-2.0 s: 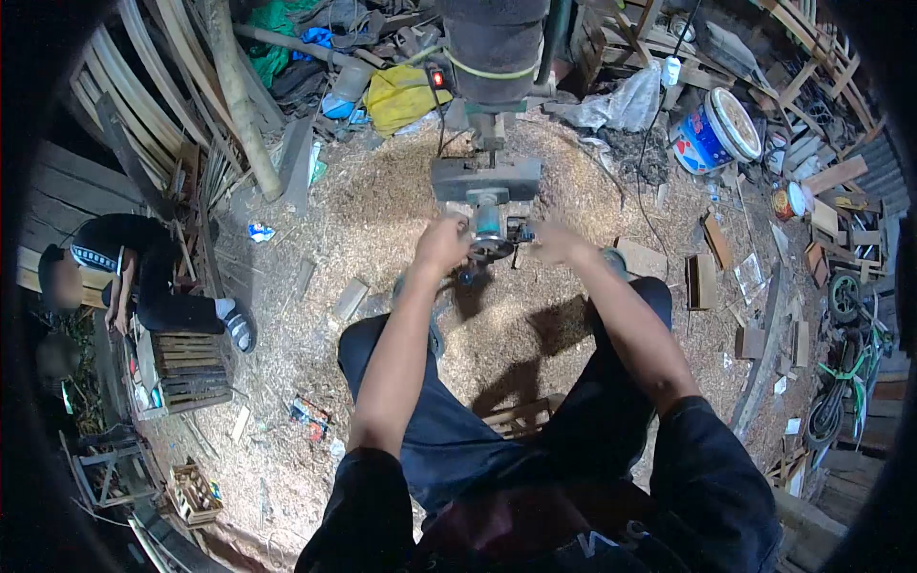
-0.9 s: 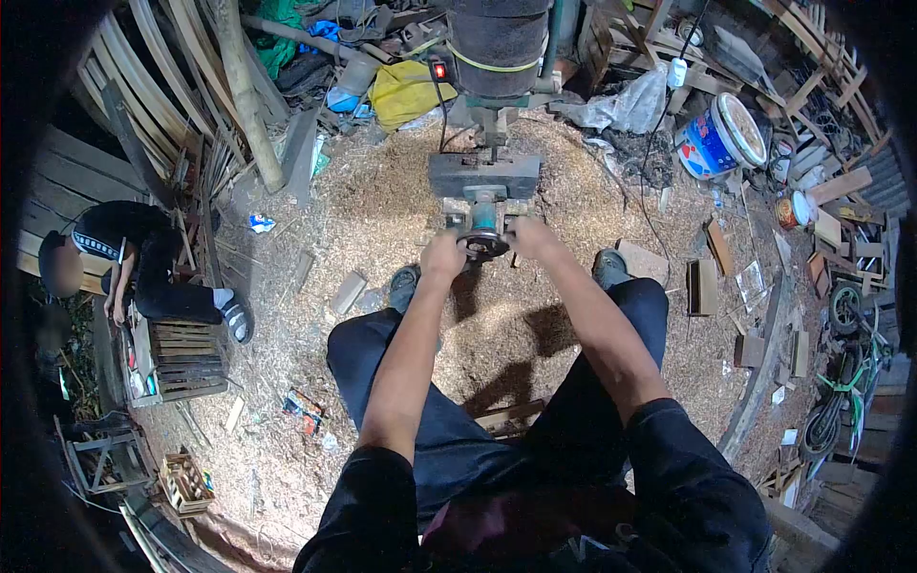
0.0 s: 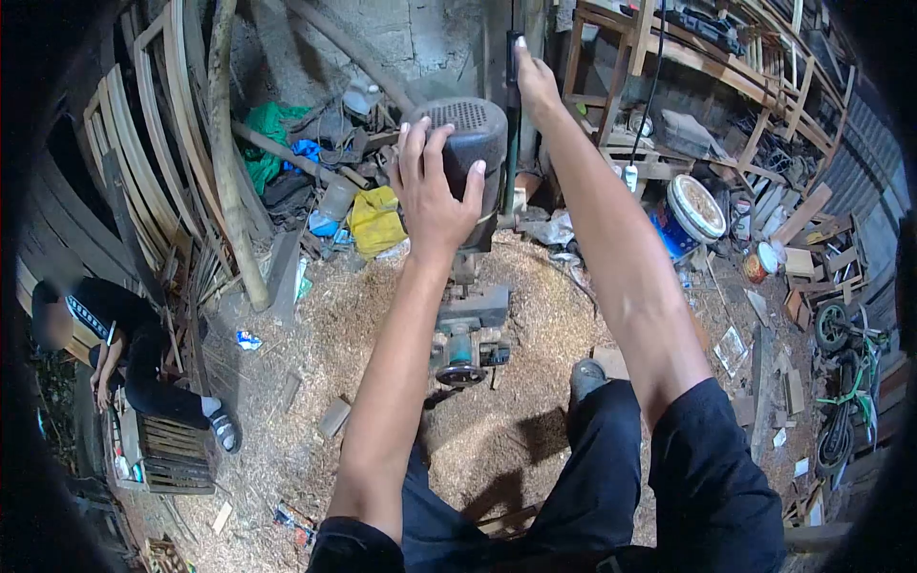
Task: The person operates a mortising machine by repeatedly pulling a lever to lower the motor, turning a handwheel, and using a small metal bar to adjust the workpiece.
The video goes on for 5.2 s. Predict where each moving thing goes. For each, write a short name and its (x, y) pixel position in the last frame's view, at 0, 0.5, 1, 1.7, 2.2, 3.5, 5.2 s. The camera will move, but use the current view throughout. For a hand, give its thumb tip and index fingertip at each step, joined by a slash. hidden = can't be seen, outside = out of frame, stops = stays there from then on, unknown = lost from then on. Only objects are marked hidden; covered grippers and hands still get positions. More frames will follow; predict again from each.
long feed lever with black grip: (513, 93) (522, 126) (531, 166) (558, 222) (556, 228) (513, 170) (531, 118)
dark gray mortiser motor head: (461, 160) (459, 172) (456, 171) (455, 181) (455, 184) (464, 178) (466, 165)
left hand: (476, 166)/(447, 128) (471, 180)/(444, 134) (476, 222)/(452, 173) (459, 259)/(451, 231) (450, 266)/(446, 245) (432, 404)/(427, 400) (483, 164)/(454, 126)
right hand: (517, 41)/(512, 61) (521, 31)/(531, 73) (531, 102)/(532, 138) (550, 202)/(553, 232) (560, 220)/(557, 245) (474, 374)/(477, 373) outside/(517, 42)

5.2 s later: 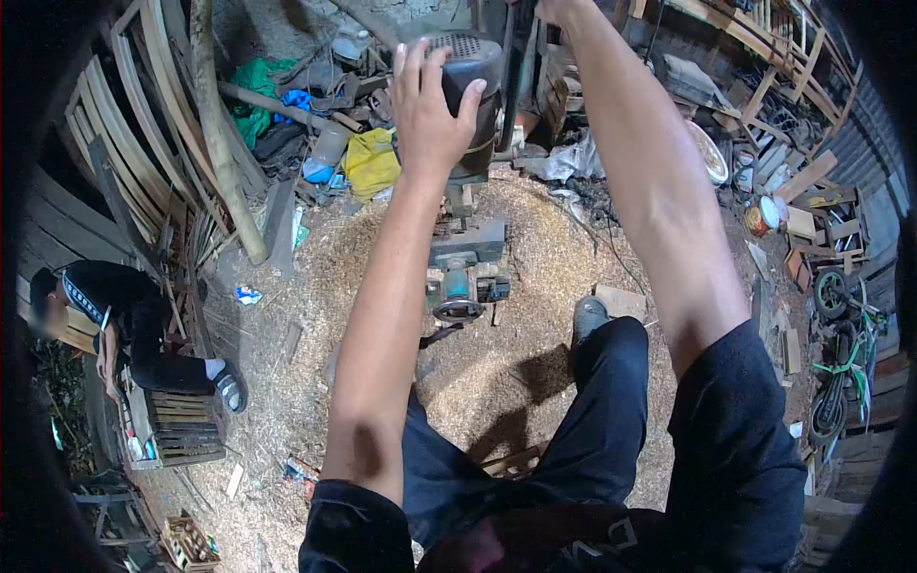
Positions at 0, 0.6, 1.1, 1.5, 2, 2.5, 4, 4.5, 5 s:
long feed lever with black grip: (527, 50) (525, 98) (554, 152) (553, 173) (551, 134) (513, 98) (513, 98) (516, 37) (524, 82)
dark gray mortiser motor head: (461, 97) (452, 98) (450, 107) (455, 123) (456, 121) (460, 111) (462, 92) stops
left hand: (478, 87)/(447, 51) (477, 143)/(445, 88) (446, 204)/(438, 179) (434, 210)/(433, 190) (418, 231)/(420, 217) (427, 317)/(423, 312) (469, 93)/(426, 51) (477, 83)/(447, 52) (474, 112)/(436, 59)
right hand: outside (531, 25)/(526, 59) (548, 108)/(556, 144) (554, 156)/(562, 175) (584, 127)/(548, 107) (468, 309)/(476, 306) (535, 57)/(533, 64) outside outside/(530, 35)

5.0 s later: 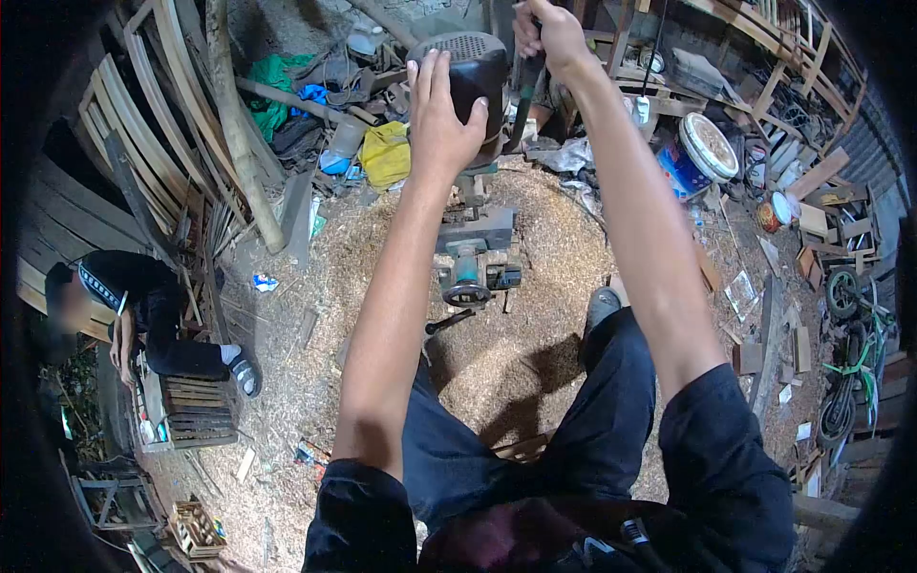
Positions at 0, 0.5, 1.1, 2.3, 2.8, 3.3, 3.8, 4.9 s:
long feed lever with black grip: (530, 74) (536, 106) (546, 150) (523, 90) (523, 90) (523, 90) (523, 90) (514, 21)
dark gray mortiser motor head: (467, 89) (459, 89) (459, 103) (465, 116) (465, 116) (465, 116) (465, 116) (464, 74)
left hand: (481, 101)/(444, 53) (483, 151)/(457, 104) (447, 178)/(437, 153) (437, 224)/(439, 207) (426, 319)/(421, 312) (432, 333)/(428, 331) (434, 294)/(434, 291) (488, 76)/(459, 42)
right hand: outside/(531, 30) (539, 47)/(539, 76) (548, 122)/(557, 142) (522, 194)/(520, 186) (480, 293)/(478, 281) (478, 291)/(477, 280) (479, 272)/(481, 264) outside

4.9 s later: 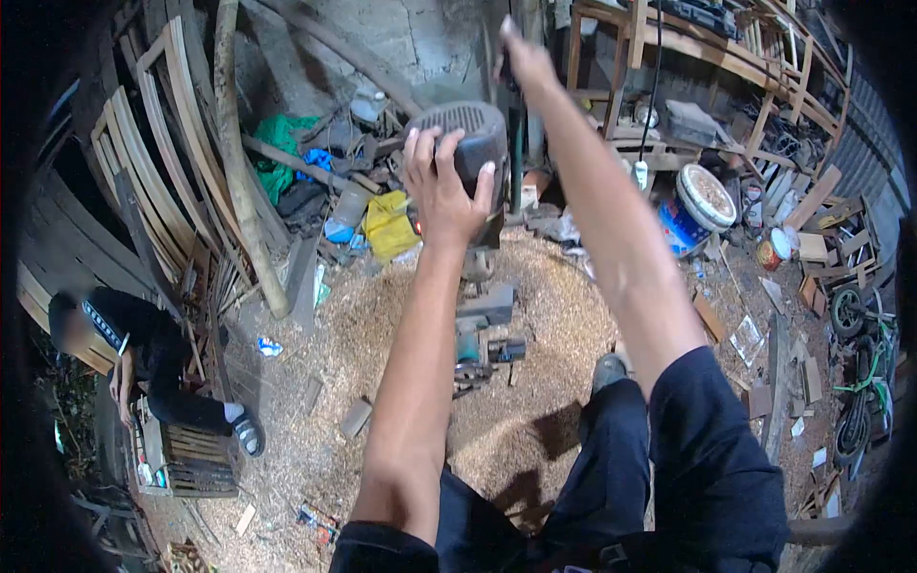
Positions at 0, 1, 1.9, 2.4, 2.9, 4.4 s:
long feed lever with black grip: (512, 93) (527, 179) (548, 231) (539, 175) (520, 172) hidden
dark gray mortiser motor head: (464, 158) (460, 176) (462, 194) (461, 189) (473, 200) (473, 200)
left hand: (487, 166)/(457, 132) (492, 232)/(470, 191) (473, 278)/(460, 251) (442, 324)/(434, 302) (425, 370)/(420, 360) (439, 410)/(435, 409)
right hand: (498, 38)/(499, 62) (533, 121)/(529, 154) (551, 228)/(553, 254) (568, 200)/(549, 180) (478, 371)/(480, 364) (472, 369)/(472, 361)

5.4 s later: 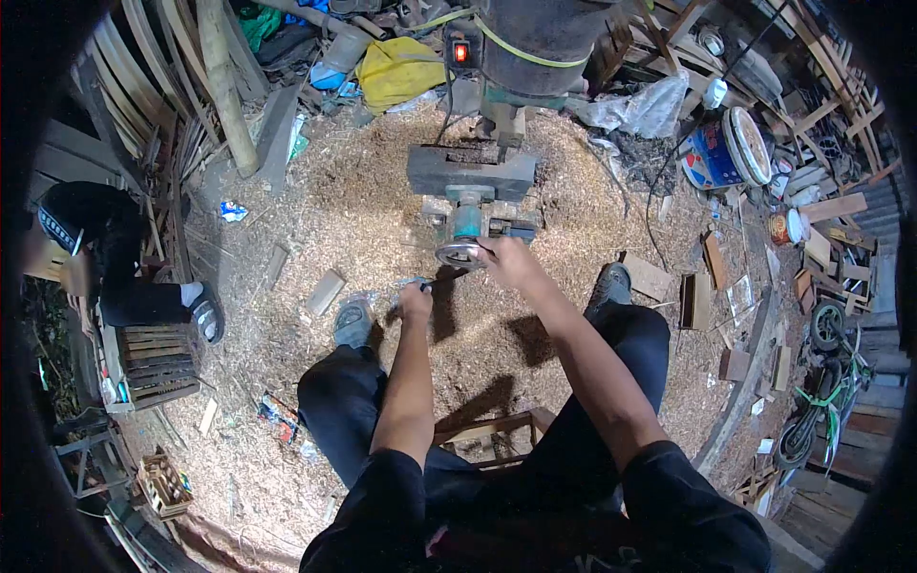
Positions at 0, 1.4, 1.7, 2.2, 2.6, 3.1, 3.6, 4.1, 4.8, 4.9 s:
long feed lever with black grip: hidden outside (625, 14) (629, 27) (635, 42) (643, 72) (644, 101) (645, 121) (644, 101) (653, 47)
dark gray mortiser motor head: (534, 40) (544, 6) outside outside outside outside (557, 12) (566, 21) (560, 12) (550, 11)
left hand: (426, 285)/(421, 285) outside (606, 0)/outside (598, 42)/outside (599, 51)/outside (595, 41)/(591, 2) (522, 116)/(532, 82) (527, 128)/(536, 103) (478, 151)/(490, 132) (463, 164)/(473, 147)

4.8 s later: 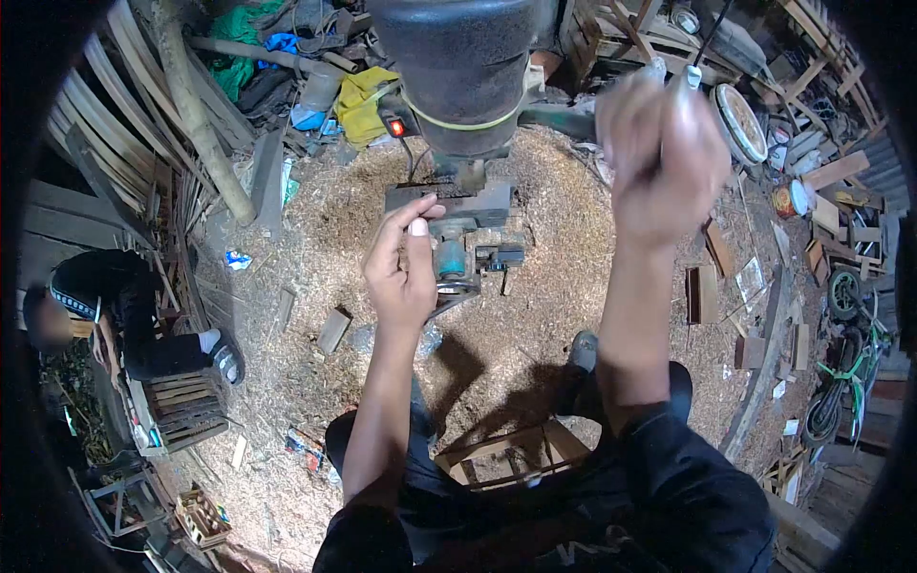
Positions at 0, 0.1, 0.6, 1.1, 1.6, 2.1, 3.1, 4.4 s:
long feed lever with black grip: (590, 126) (596, 57) (549, 33) (549, 33) (549, 33) (549, 33) outside (594, 105)
dark gray mortiser motor head: (458, 64) (457, 58) (473, 78) (473, 78) (473, 78) (473, 78) (468, 32) (462, 57)
left hand: (416, 223)/(426, 199) (408, 232)/(417, 212) (406, 299)/(405, 296) (426, 317)/(424, 321) (430, 314)/(427, 317) (394, 232)/(391, 219) (505, 11)/outside (424, 196)/(415, 154)
right hand: (686, 87)/(644, 131) outside (484, 275)/(482, 259) (482, 294)/(479, 279) (474, 293)/(474, 286) (526, 193)/(527, 204) unknown

